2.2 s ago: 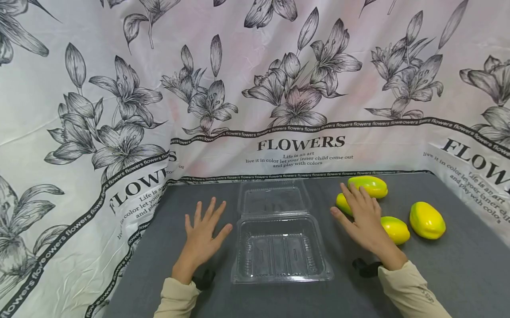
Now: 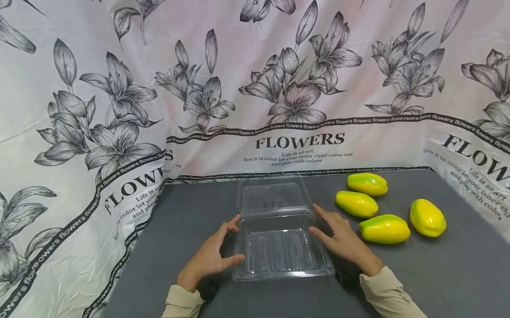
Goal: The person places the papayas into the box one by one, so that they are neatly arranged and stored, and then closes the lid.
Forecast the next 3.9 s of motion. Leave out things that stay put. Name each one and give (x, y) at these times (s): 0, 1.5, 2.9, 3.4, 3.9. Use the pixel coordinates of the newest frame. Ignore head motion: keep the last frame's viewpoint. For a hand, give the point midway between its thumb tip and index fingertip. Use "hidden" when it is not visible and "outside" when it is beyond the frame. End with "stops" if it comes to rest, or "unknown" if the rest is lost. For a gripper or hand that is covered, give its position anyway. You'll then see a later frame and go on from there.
right hand: (317, 217) (368, 214) (375, 228) (373, 224) (371, 220)

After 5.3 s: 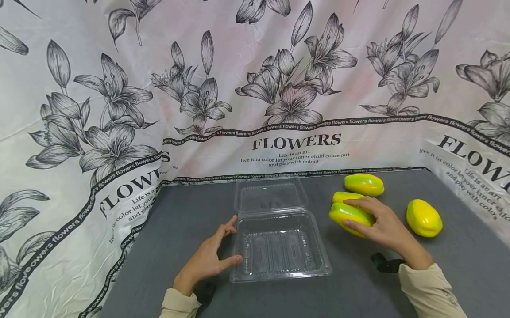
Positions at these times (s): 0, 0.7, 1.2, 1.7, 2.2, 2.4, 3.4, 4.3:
yellow-green papaya: (352, 219) (335, 217) (325, 214) (310, 213) (295, 218) (290, 218) (271, 225) (258, 231)
right hand: (349, 212) (332, 210) (322, 207) (309, 207) (294, 211) (290, 213) (271, 218) (257, 224)

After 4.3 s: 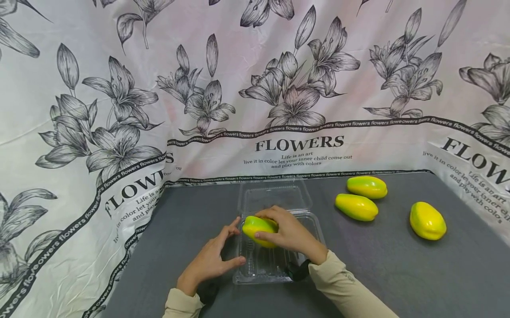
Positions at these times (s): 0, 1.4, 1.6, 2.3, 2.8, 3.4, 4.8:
left hand: (248, 236) (249, 241) (248, 238) (248, 246) stops
right hand: (260, 225) (258, 227) (258, 228) (259, 228) (259, 228) (263, 229) (313, 216)

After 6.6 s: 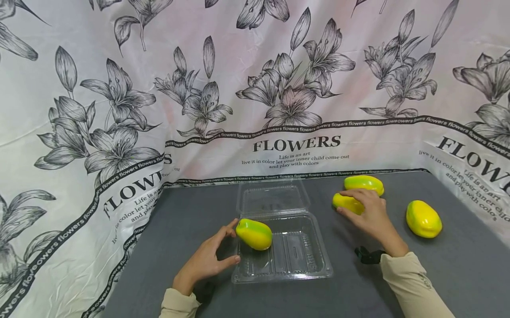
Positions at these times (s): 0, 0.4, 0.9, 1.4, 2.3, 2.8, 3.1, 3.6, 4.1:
right hand: (344, 201) (350, 200) stops

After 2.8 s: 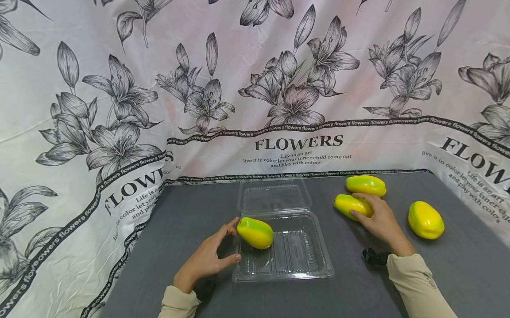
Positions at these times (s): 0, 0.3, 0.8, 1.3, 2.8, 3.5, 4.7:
yellow-green papaya: (354, 207) (354, 208) (353, 205) (351, 204) (343, 203) (335, 202) (328, 204)
right hand: (357, 203) (356, 203) (355, 202) (354, 201) (346, 199) (340, 198) (332, 200)

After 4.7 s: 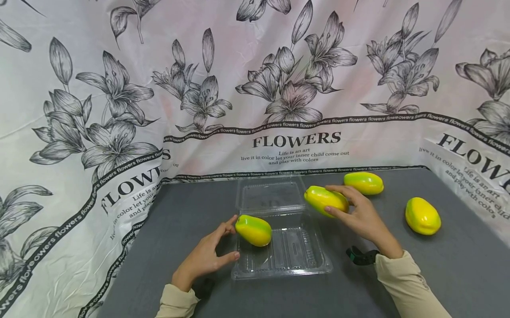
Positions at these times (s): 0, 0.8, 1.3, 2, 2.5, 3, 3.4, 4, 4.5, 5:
yellow-green papaya: (326, 201) (325, 201) (323, 201) (323, 201) (320, 202) (316, 202) (312, 206) (305, 211) (300, 214) (298, 217)
right hand: (330, 197) (329, 197) (328, 197) (327, 197) (325, 199) (322, 200) (318, 202) (310, 210) (306, 213) (303, 215)

